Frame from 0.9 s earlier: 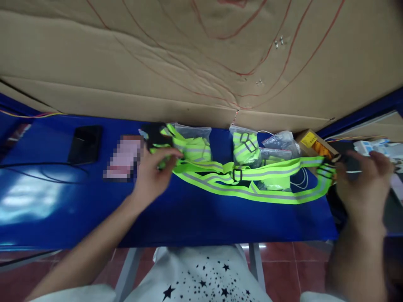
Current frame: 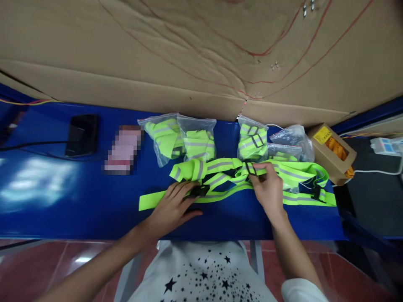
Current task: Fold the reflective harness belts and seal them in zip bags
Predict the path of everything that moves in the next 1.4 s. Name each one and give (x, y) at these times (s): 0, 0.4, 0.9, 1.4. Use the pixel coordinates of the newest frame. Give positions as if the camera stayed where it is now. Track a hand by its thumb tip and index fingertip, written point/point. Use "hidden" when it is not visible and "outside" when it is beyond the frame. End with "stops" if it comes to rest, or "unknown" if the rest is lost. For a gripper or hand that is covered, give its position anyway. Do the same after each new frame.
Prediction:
neon yellow reflective harness belt: (238, 179) (237, 176) (227, 183) (230, 181)
left hand: (200, 207)/(200, 198) (188, 210)/(194, 213) (146, 171)/(112, 146) (133, 149)/(100, 109)
right hand: (250, 173)/(253, 167) (273, 159)/(281, 154) unknown

